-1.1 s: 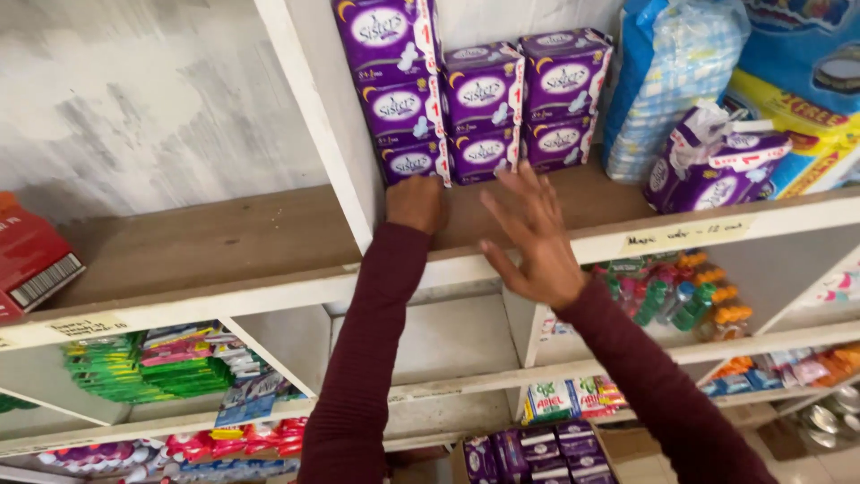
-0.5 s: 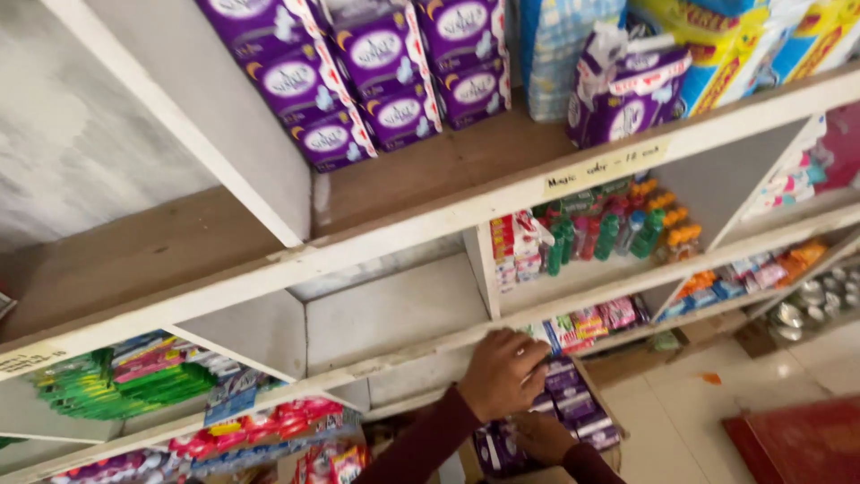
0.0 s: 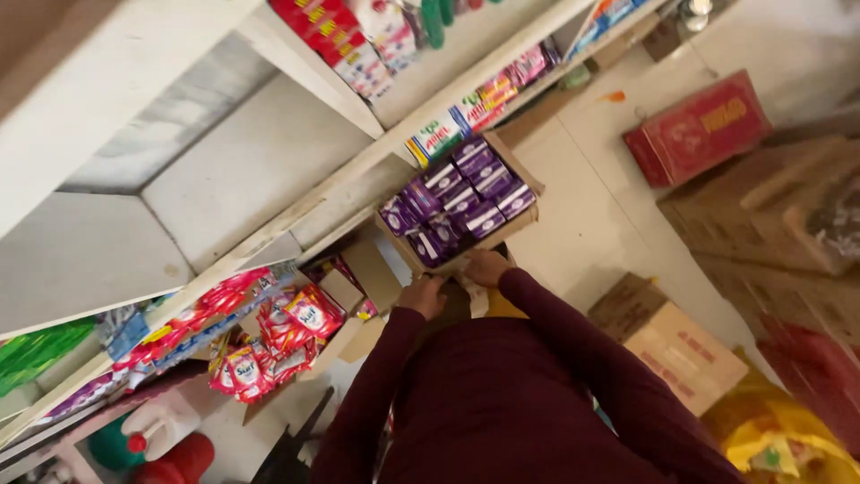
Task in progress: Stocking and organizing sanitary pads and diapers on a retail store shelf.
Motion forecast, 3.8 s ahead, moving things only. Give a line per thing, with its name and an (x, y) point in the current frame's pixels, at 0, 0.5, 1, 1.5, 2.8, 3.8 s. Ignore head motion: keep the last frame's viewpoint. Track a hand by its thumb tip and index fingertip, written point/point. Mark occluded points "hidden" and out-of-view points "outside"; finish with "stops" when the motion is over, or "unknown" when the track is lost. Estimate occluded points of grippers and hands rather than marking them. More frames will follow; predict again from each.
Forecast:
purple Sisters sanitary pad pack: (484, 219) (484, 219) (484, 219) (480, 230) (433, 230) (383, 207)
left hand: (445, 299)/(442, 283) (447, 282)/(441, 276) (465, 248)/(461, 244) (468, 230)/(463, 234) (381, 200)/(395, 193) (347, 247)/(304, 208)
right hand: (463, 272)/(464, 259) (487, 276)/(491, 274) (495, 241)/(505, 217) (489, 233)/(500, 216) (444, 209)/(433, 205) (384, 184)/(381, 175)

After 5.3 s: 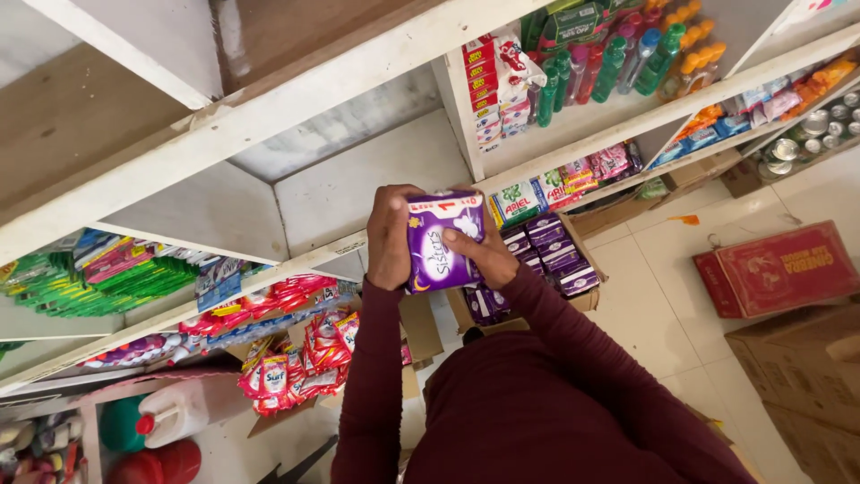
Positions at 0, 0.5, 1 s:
purple Sisters sanitary pad pack: (442, 242) (447, 236) (436, 225)
left hand: (394, 200)/(414, 195) (414, 219)/(432, 173) (395, 193)/(412, 184)
right hand: (445, 234)/(451, 190) (472, 205)/(422, 231) (482, 204)/(448, 204)

